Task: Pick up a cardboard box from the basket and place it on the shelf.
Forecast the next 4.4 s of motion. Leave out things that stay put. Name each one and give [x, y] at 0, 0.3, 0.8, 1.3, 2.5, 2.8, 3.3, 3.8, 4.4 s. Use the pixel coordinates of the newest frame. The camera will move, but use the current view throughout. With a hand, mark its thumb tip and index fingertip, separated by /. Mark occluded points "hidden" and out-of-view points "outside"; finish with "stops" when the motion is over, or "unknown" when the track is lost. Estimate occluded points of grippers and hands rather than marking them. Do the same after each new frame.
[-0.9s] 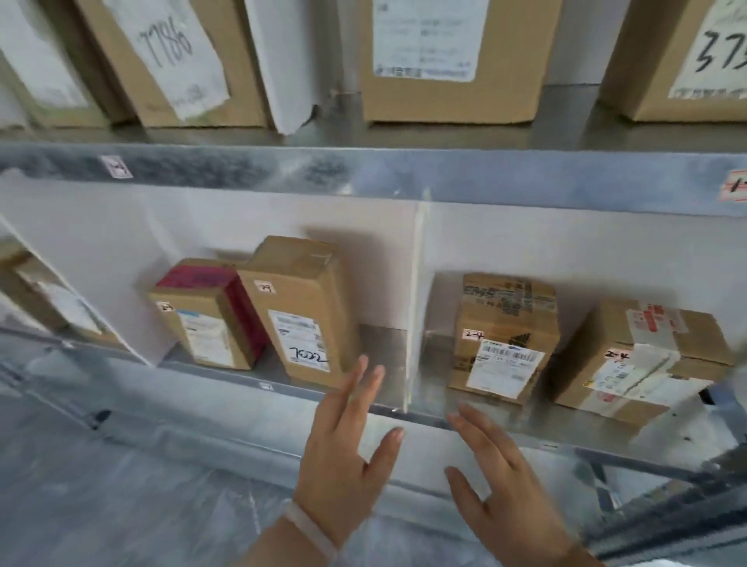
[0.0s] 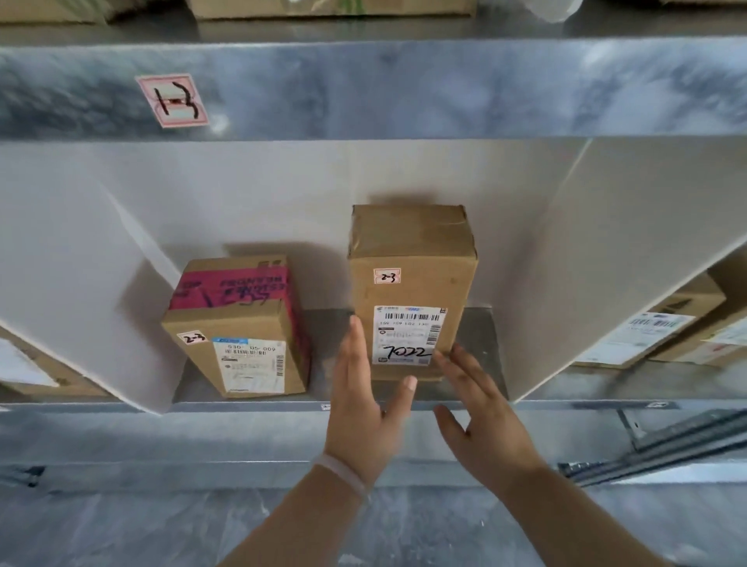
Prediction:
left hand: [409, 372]/[352, 314] [412, 361]/[359, 300] [320, 409]/[278, 341] [232, 381]/[154, 333] [226, 386]/[170, 332] [110, 468]/[29, 417] outside outside [11, 357]/outside
right hand: [437, 407]/[437, 349] [436, 401]/[436, 343] [372, 432]/[372, 376] [293, 434]/[304, 365] [269, 429]/[275, 361] [168, 494]/[171, 411] [32, 478]/[54, 402] [42, 429]/[61, 363] [70, 409]/[87, 345]

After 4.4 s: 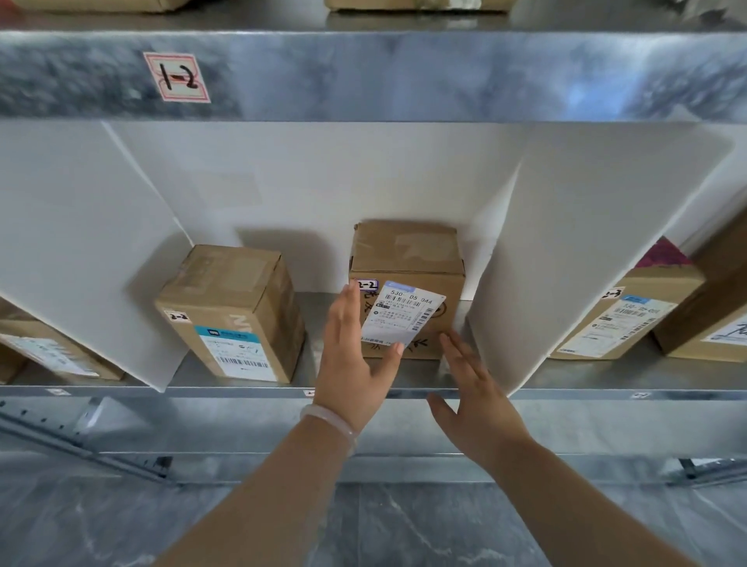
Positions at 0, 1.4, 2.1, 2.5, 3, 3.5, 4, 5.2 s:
left hand: [393, 340]/[350, 279] [224, 362]/[148, 304] [247, 341]/[191, 280] [235, 343]/[189, 280] [125, 414]/[90, 344] [1, 446]/outside outside outside
right hand: [430, 392]/[445, 330] [275, 430]/[278, 362] [290, 390]/[296, 325] [281, 390]/[290, 327] [165, 446]/[164, 377] [38, 492]/[27, 413] [35, 437]/[42, 362] [37, 410]/[59, 348]

